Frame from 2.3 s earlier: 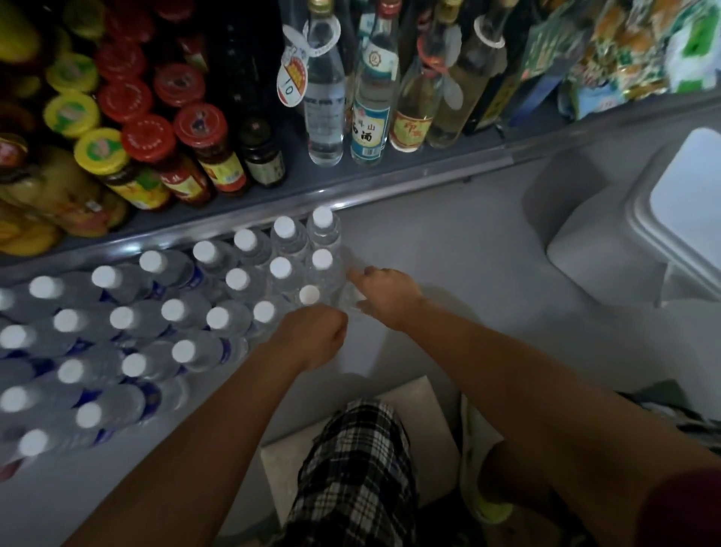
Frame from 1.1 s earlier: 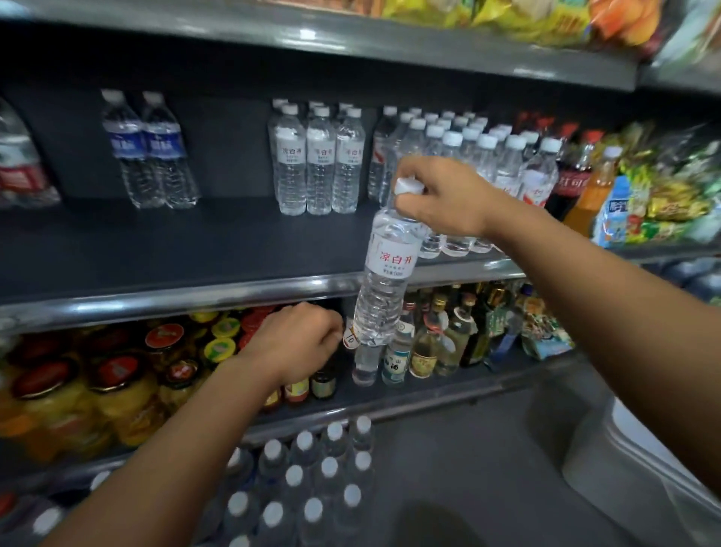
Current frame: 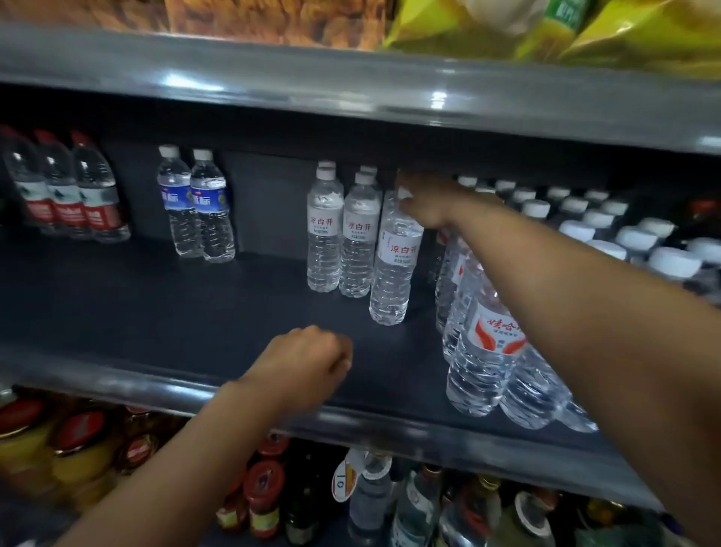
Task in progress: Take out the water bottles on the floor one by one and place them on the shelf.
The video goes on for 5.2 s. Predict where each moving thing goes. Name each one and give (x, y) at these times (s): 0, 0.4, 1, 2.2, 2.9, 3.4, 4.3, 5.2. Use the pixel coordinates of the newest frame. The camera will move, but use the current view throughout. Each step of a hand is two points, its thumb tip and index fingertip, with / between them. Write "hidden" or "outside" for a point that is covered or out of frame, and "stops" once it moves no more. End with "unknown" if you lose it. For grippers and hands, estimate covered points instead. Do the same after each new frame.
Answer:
left hand: (347, 354)/(344, 361) (369, 353)/(364, 357) (360, 351)/(354, 353) (287, 374)/(289, 376) (374, 414)/(375, 418) (374, 434)/(372, 439) outside outside
right hand: (394, 198)/(395, 175) (399, 207)/(397, 178) (398, 198)/(394, 177) (400, 205)/(406, 187) (473, 245)/(522, 245) (494, 248)/(523, 224) outside outside

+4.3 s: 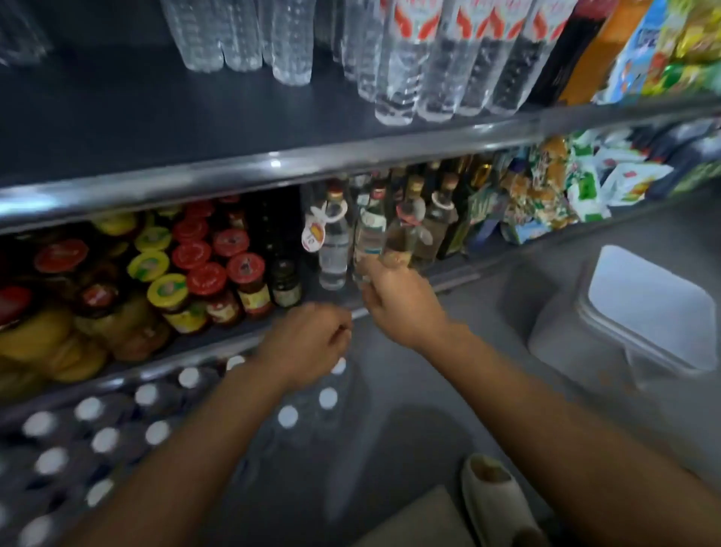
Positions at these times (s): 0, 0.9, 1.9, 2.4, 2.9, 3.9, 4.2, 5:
clear water bottle with white label: (327, 412) (320, 419) (262, 232) outside outside outside outside outside
left hand: (348, 326)/(348, 333) (315, 480)/(316, 483) (227, 243)/(232, 250) (99, 97)/(114, 115) (180, 70)/(185, 87) (211, 77)/(216, 87) (182, 103)/(190, 115) (247, 448)/(232, 465)
right hand: (368, 286)/(365, 273) (324, 410)/(322, 386) (245, 132)/(310, 135) outside outside outside outside (266, 404)/(267, 405)

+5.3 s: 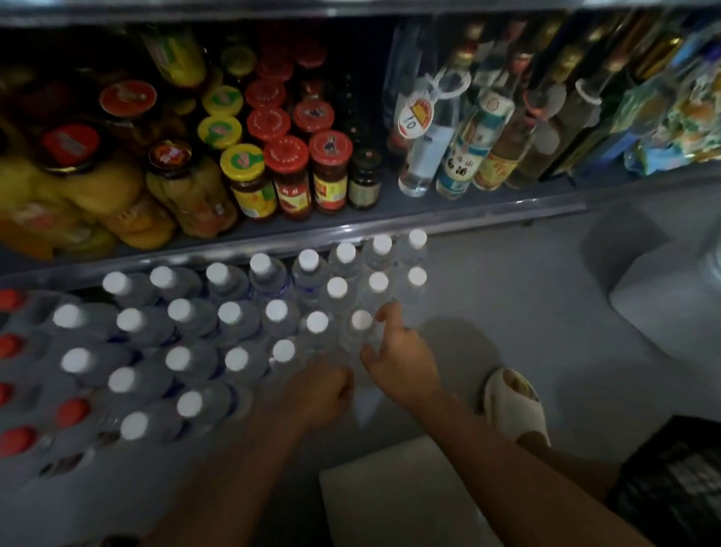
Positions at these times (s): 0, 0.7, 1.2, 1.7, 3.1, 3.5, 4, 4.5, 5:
clear water bottle with white label: (359, 335) (360, 346) (380, 338) (404, 155) outside outside outside stops
left hand: (348, 386)/(346, 397) (345, 410)/(344, 409) (342, 360)/(338, 374) (319, 161)/(319, 177) outside outside (349, 71)/(345, 91) (364, 349)/(361, 359) (335, 400)/(331, 408)
right hand: (363, 343)/(377, 319) (357, 338)/(357, 304) (380, 302)/(393, 293) (419, 0)/(507, 19) outside outside outside (369, 300)/(371, 296) (325, 333)/(312, 294)

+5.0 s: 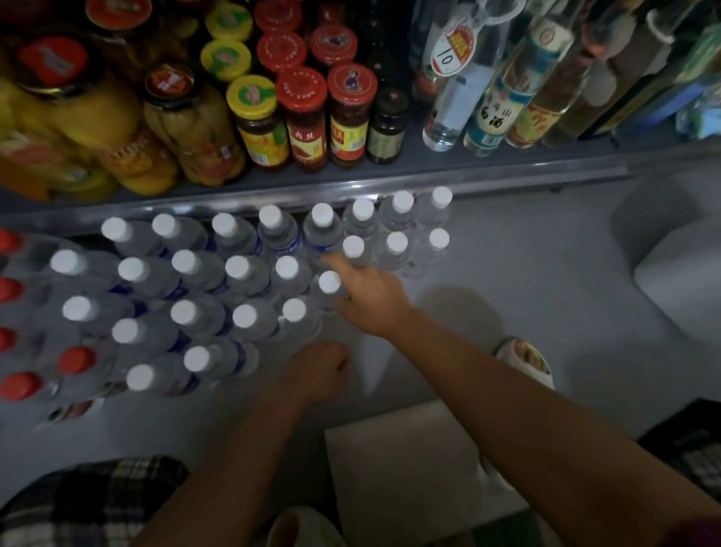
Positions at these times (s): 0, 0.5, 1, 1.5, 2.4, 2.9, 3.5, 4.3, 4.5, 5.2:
water bottle with blue label: (332, 294) (333, 294) (336, 244) outside hidden outside outside outside stops
left hand: (345, 363)/(340, 370) (348, 349)/(346, 359) (303, 280)/(307, 291) outside/(129, 5) unknown
right hand: (337, 293)/(325, 251) (335, 290)/(335, 276) (328, 197)/(354, 189) outside unknown

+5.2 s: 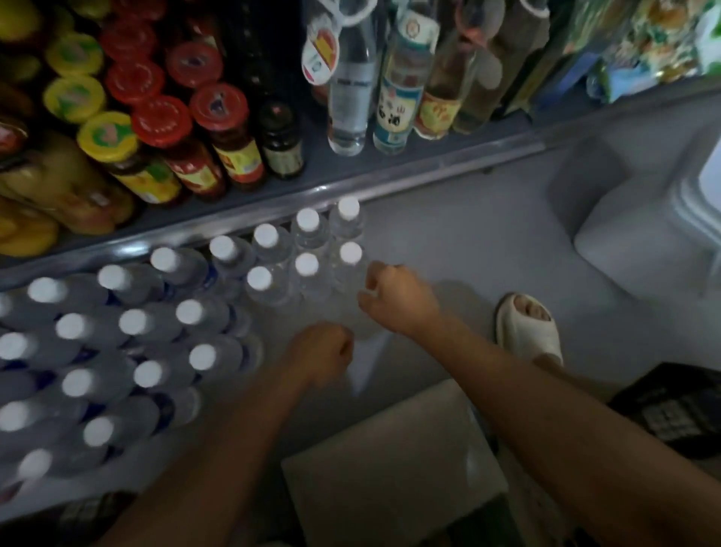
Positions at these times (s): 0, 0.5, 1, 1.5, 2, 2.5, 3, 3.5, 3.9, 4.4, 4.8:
clear water bottle with white label: (349, 268) (343, 267) (367, 237) outside outside outside outside stops
clear water bottle with white label: (310, 279) (310, 279) (310, 279) (310, 279) (310, 279) (310, 279) (310, 279) (310, 279) (310, 279) (304, 280) (331, 279)
left hand: (347, 350)/(346, 357) (343, 345)/(339, 351) (305, 296)/(307, 307) outside outside outside outside (272, 167)/(255, 194) (309, 362)/(307, 371) (310, 363)/(312, 365) (302, 335)/(304, 344)
right hand: (360, 292)/(372, 278) (341, 263)/(342, 234) (349, 177)/(380, 168) unknown

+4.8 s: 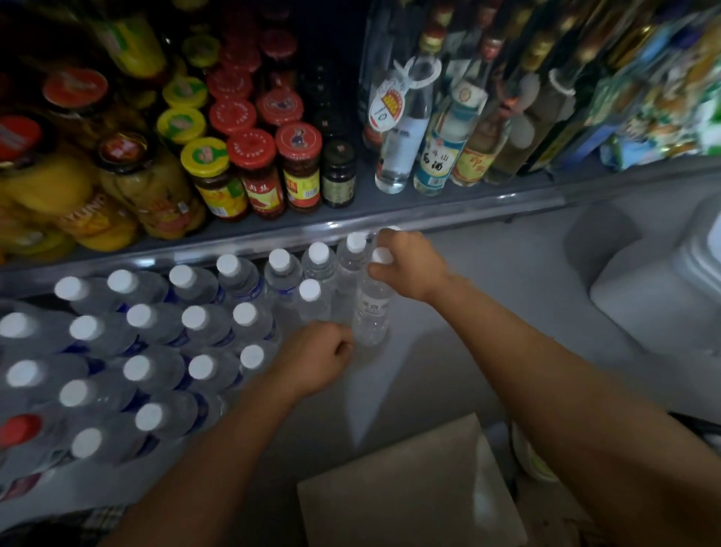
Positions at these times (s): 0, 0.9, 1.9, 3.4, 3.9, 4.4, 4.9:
clear water bottle with white label: (374, 298) outside outside hidden hidden outside outside
clear water bottle with white label: (314, 303) (314, 303) hidden (312, 306) (327, 327) (352, 219) outside
left hand: (346, 344)/(346, 354) outside outside (330, 395)/(329, 393) (329, 382)/(326, 381) (310, 227)/(311, 238) outside

